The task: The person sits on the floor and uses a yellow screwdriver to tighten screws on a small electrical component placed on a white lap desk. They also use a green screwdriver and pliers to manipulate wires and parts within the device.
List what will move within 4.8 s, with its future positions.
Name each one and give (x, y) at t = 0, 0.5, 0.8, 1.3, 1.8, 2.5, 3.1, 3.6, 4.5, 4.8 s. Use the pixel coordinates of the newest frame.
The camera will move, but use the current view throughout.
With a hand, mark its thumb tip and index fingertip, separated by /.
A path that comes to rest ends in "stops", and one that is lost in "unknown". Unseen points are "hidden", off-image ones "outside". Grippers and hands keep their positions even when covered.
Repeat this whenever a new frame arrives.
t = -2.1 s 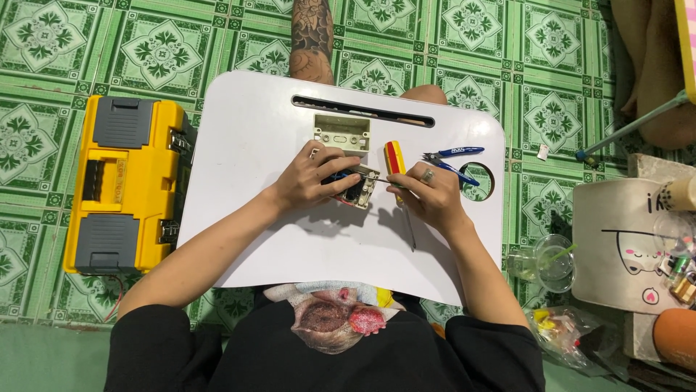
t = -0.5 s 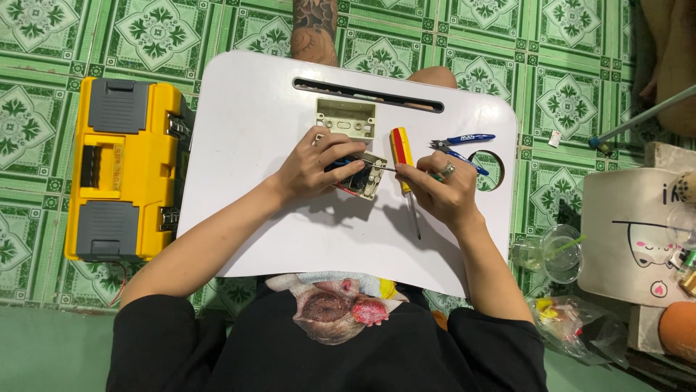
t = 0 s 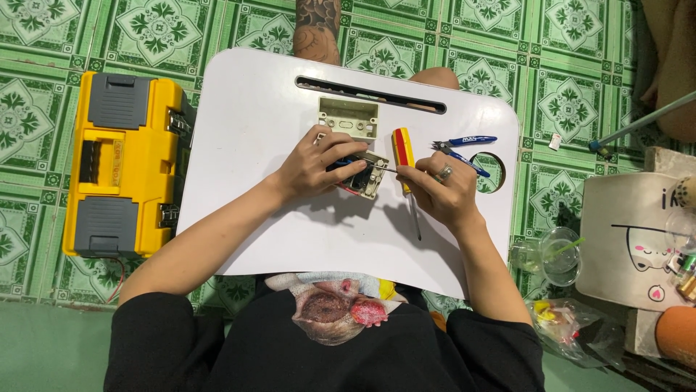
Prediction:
small green screwdriver: (409, 174) (418, 163) (425, 156) (435, 145) (416, 163) (418, 169) stops
left hand: (351, 166)/(373, 164) (359, 163)/(375, 155) (364, 169)/(371, 155) (355, 152)/(383, 150) (359, 170)/(380, 155) (359, 163)/(379, 158) (357, 168)/(378, 159) (354, 167)/(380, 161) (350, 157)/(380, 161) (351, 157)/(380, 162)
right hand: (401, 173)/(397, 168) (547, 328)/(506, 356) (535, 371)/outside (433, 146)/(427, 137) (405, 161)/(402, 157) (401, 163)/(398, 159) (401, 166)/(398, 165) (402, 164)/(400, 162) (402, 172)/(399, 166) (401, 167)/(400, 163)

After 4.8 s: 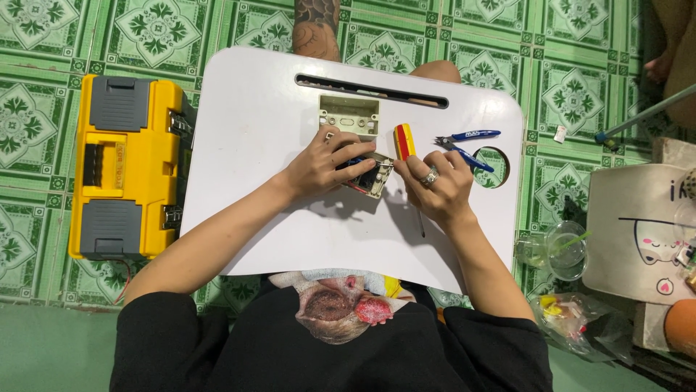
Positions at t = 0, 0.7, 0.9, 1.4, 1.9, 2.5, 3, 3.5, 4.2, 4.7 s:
left hand: (348, 158)/(378, 163) (357, 166)/(375, 163) (358, 168)/(376, 164) (364, 173)/(378, 161) (362, 168)/(379, 159) (364, 168)/(384, 158) (364, 165)/(385, 157) (353, 165)/(379, 157) (363, 168)/(377, 161) (367, 169)/(380, 158)

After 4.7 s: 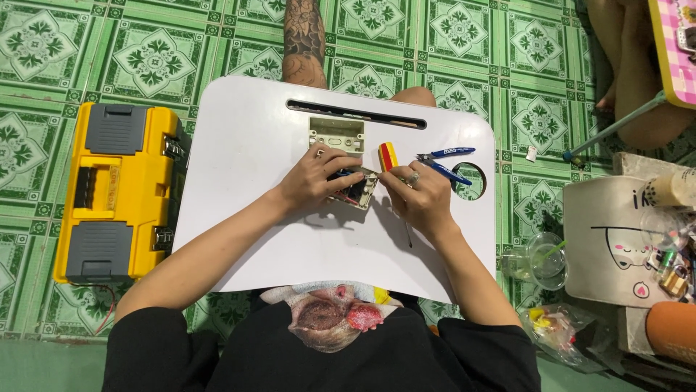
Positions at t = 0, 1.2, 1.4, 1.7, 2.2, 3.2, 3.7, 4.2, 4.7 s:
small green screwdriver: (398, 179) (397, 184) (400, 180) (427, 163) (412, 177) (406, 178) (400, 178) (393, 177) (392, 181)
left hand: (353, 187)/(365, 176) (351, 193)/(365, 179) (350, 185)/(365, 172) (329, 178)/(369, 170) (327, 186)/(367, 174) (349, 224)/(366, 182) (373, 230)/(376, 197) (361, 215)/(363, 176) (353, 211)/(358, 169)
right hand: (384, 173)/(382, 177) (382, 185)/(387, 185) (389, 177)/(395, 178) (424, 168)/(427, 167) (395, 173)/(399, 174) (391, 170)/(393, 174) (285, 193)/(285, 199) (385, 172)/(378, 173) (383, 179)/(382, 177)

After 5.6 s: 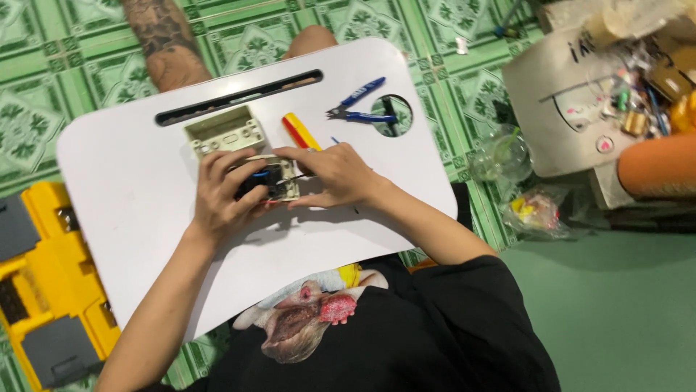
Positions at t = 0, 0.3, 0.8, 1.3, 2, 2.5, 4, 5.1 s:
beige electrical socket with wires: (264, 181) (261, 185) (257, 169) (257, 167) (258, 166) (259, 177) (264, 194) (264, 189)
left hand: (275, 206)/(265, 192) (274, 209)/(261, 193) (264, 203)/(259, 192) (258, 195)/(254, 195) (262, 188)/(251, 193) (266, 196)/(259, 198) (256, 211)/(264, 201) (263, 201)/(266, 197)
right hand: (287, 204)/(275, 146) (289, 209)/(273, 154) (283, 199)/(277, 146) (282, 200)/(280, 147) (286, 197)/(279, 152) (287, 203)/(280, 152) (287, 216)/(269, 161) (289, 208)/(273, 156)

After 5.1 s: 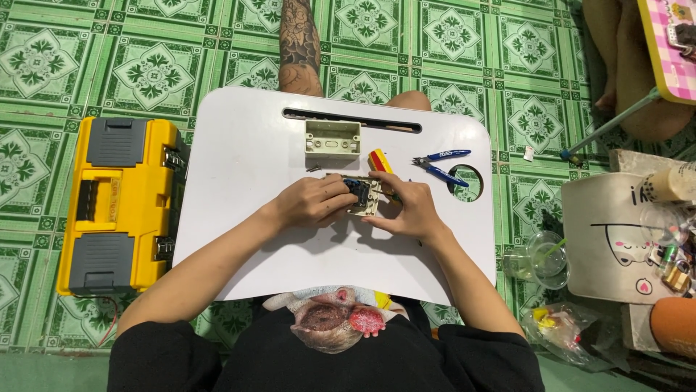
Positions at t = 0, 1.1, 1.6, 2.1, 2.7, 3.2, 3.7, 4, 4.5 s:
beige electrical socket with wires: (352, 194) (350, 193) (351, 195) (348, 195) (348, 188) (348, 179) stops

